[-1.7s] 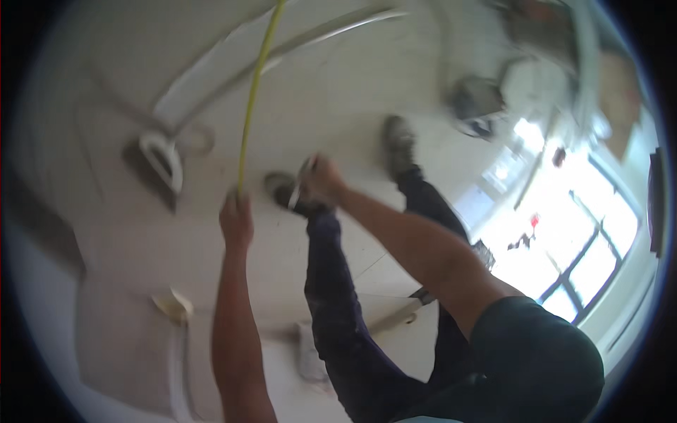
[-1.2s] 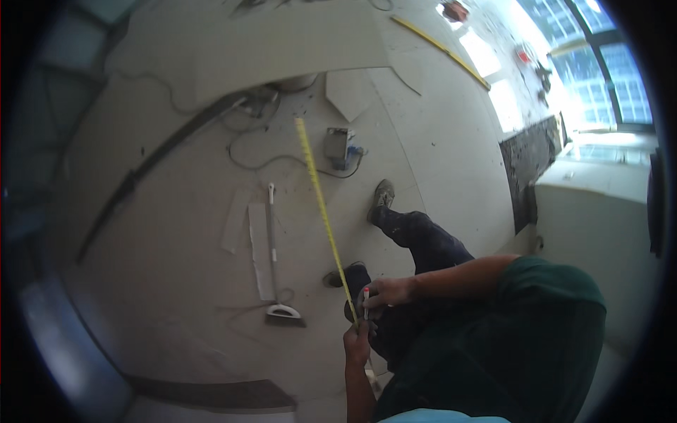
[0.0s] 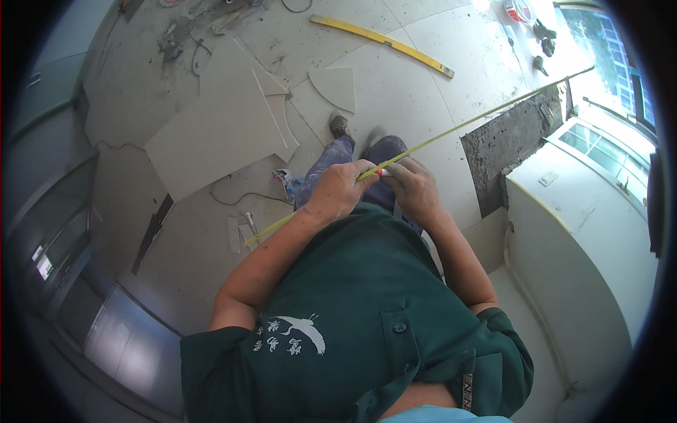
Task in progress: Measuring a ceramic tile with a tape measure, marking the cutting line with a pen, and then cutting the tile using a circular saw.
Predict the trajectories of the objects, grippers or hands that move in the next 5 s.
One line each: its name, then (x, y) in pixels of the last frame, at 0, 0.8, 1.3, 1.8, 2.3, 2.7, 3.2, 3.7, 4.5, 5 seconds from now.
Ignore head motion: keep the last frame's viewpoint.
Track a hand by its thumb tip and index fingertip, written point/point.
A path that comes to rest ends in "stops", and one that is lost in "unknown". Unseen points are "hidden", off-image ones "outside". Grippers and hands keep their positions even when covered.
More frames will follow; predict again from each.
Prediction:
yellow measuring tape strip: (391, 162) (379, 24) outside (175, 11) (141, 48) (117, 22) (111, 5) outside outside outside
white marker pen with red band: (386, 172) hidden hidden outside outside outside outside outside outside outside
left hand: (379, 175)/(373, 172) (378, 31)/(368, 39) outside (172, 14)/(177, 22) (144, 45)/(145, 59) (114, 25)/(116, 31) (110, 8)/(107, 13) outside outside outside
right hand: (387, 177)/(385, 167) (395, 28)/(383, 27) outside outside outside outside outside outside/(173, 5) outside outside

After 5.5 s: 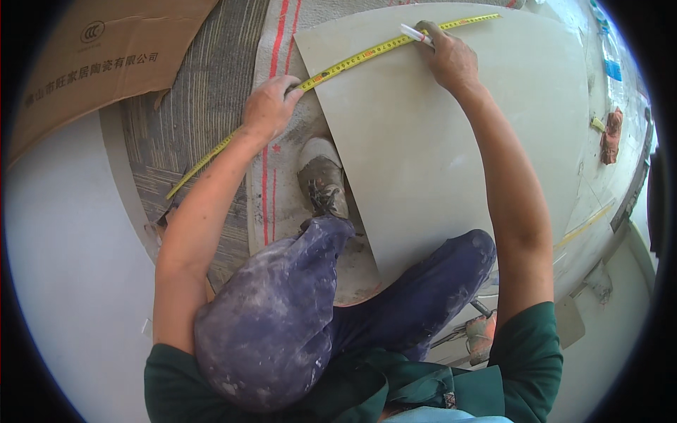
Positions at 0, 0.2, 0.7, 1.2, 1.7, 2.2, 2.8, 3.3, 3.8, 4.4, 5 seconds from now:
yellow measuring tape strip: (308, 85) (303, 72) (299, 43) (313, 41) (301, 53) (299, 52) (314, 90) (333, 123) (331, 130) (336, 131) (336, 141)
white marker pen with red band: (419, 37) (426, 37) (421, 12) (528, 57) (518, 47) (516, 38) (527, 79) (533, 115) (531, 118) (538, 116) (527, 121)
left hand: (301, 90)/(295, 83) (294, 74)/(292, 71) (290, 44)/(291, 40) (303, 43)/(299, 41) (287, 55)/(286, 55) (284, 55)/(283, 56) (302, 92)/(300, 92) (324, 128)/(319, 123) (319, 136)/(316, 132) (326, 134)/(322, 131) (326, 141)/(321, 139)
right hand: (420, 44)/(420, 29) (426, 44)/(428, 32) (420, 17)/(424, 10) (540, 54)/(507, 36) (502, 28)/(498, 23) (495, 22)/(490, 20) (508, 63)/(500, 62) (516, 100)/(508, 99) (516, 107)/(510, 102) (520, 104)/(513, 104) (510, 110)/(505, 108)

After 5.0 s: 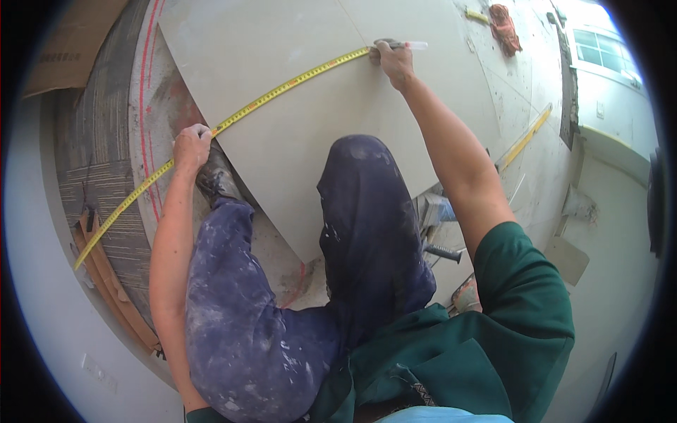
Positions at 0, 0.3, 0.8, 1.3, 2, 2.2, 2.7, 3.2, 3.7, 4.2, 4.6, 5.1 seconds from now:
yellow measuring tape strip: (219, 129) (228, 155) (253, 178) (183, 260) (241, 386) outside (471, 333) (507, 272) (473, 219) (422, 199) (408, 200) (407, 198)
white marker pen with red band: (400, 45) (400, 72) (442, 120) (482, 281) (518, 352) (551, 284) (585, 221) (583, 150) (487, 102) (431, 126) (422, 127) (418, 124)
left hand: (209, 131)/(207, 133) (217, 158)/(216, 160) (241, 179)/(241, 179) (183, 278)/(182, 277) (250, 395)/(237, 392) outside (477, 345)/(470, 354) (512, 281)/(509, 282) (476, 229)/(470, 230) (424, 202)/(417, 202) (411, 202)/(409, 200) (411, 202)/(406, 202)
right hand: (378, 42)/(373, 43) (380, 71)/(375, 75) (423, 109)/(415, 108) (472, 272)/(463, 274) (518, 344)/(507, 348) (551, 275)/(541, 279) (582, 213)/(576, 216) (578, 146)/(571, 147) (486, 106)/(478, 109) (413, 133)/(409, 137) (404, 136)/(403, 138) (398, 130)/(399, 132)

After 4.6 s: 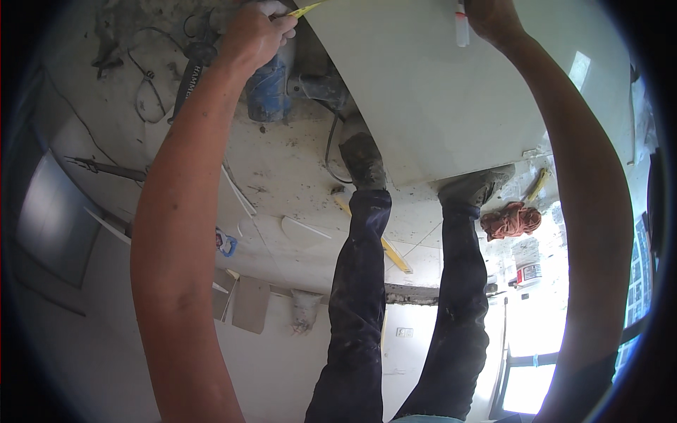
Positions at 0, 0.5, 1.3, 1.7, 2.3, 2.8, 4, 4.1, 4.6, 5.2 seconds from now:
yellow measuring tape strip: (294, 14) (296, 14) (304, 28) (299, 19) (296, 18) (300, 12) (299, 16) (292, 19) (271, 42) (293, 26)
white marker pen with red band: (461, 20) (463, 16) (470, 25) (457, 21) (477, 20) hidden (566, 20) (566, 20) (480, 30) (467, 28)
left hand: (291, 17)/(292, 20) (289, 19)/(288, 16) (297, 30)/(287, 33) (290, 21)/(287, 30) (293, 12)/(290, 17) (292, 12)/(286, 15) (288, 17)/(284, 22) (287, 18)/(284, 23) (264, 42)/(264, 48) (285, 27)/(278, 26)

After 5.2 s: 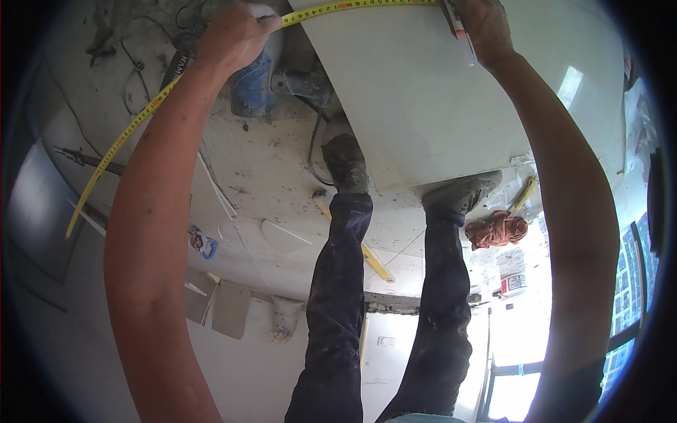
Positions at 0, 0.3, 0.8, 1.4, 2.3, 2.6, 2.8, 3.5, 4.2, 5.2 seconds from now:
yellow measuring tape strip: (284, 21) (297, 17) (295, 17) (284, 23) (303, 56) (332, 122) (348, 159) (358, 230) (328, 378) outside
white marker pen with red band: (458, 29) (451, 22) (481, 16) (519, 20) (508, 54) (508, 128) (501, 163) (506, 247) hidden outside
left hand: (274, 22)/(268, 21) (289, 12)/(284, 16) (289, 13)/(283, 15) (279, 19)/(277, 22) (298, 51)/(293, 53) (329, 119)/(324, 118) (347, 155)/(343, 152) (367, 228)/(357, 219) (344, 398)/(328, 384) outside/(354, 421)
right hand: outside outside outside outside (487, 35)/(480, 26) (495, 106)/(491, 94) (489, 145)/(488, 133) (500, 239)/(500, 233) (349, 380)/(343, 365) outside

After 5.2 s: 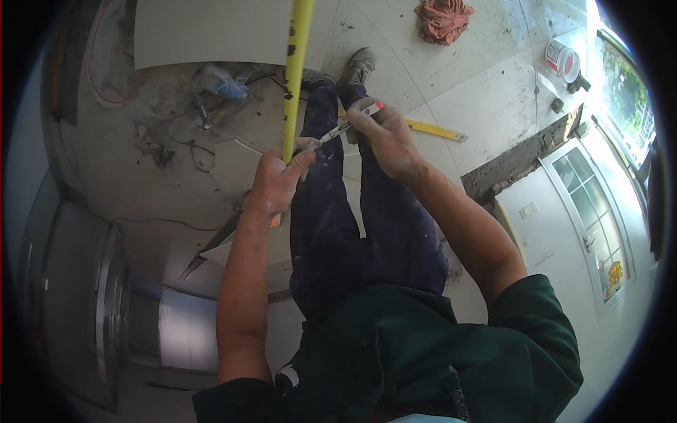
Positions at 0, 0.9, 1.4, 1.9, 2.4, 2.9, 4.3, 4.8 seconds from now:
yellow measuring tape strip: (289, 148) (315, 196) (334, 202) (277, 195) (283, 199) (285, 175) (211, 188) (211, 188)
white marker pen with red band: (350, 124) (374, 191) (371, 153) (368, 126) hidden hidden hidden hidden
left hand: (313, 152)/(316, 146) (358, 200)/(358, 196) (357, 208)/(350, 206) (266, 200)/(251, 182) (253, 216)/(247, 207) (248, 210)/(249, 203) (391, 241)/(394, 234) (420, 218)/(424, 210)
right hand: (351, 114)/(351, 118) (383, 196)/(382, 189) (374, 203)/(372, 198) (378, 136)/(377, 131) (346, 157)/(352, 135) (422, 177)/(425, 167) (315, 172)/(310, 142) (193, 221)/(190, 203)

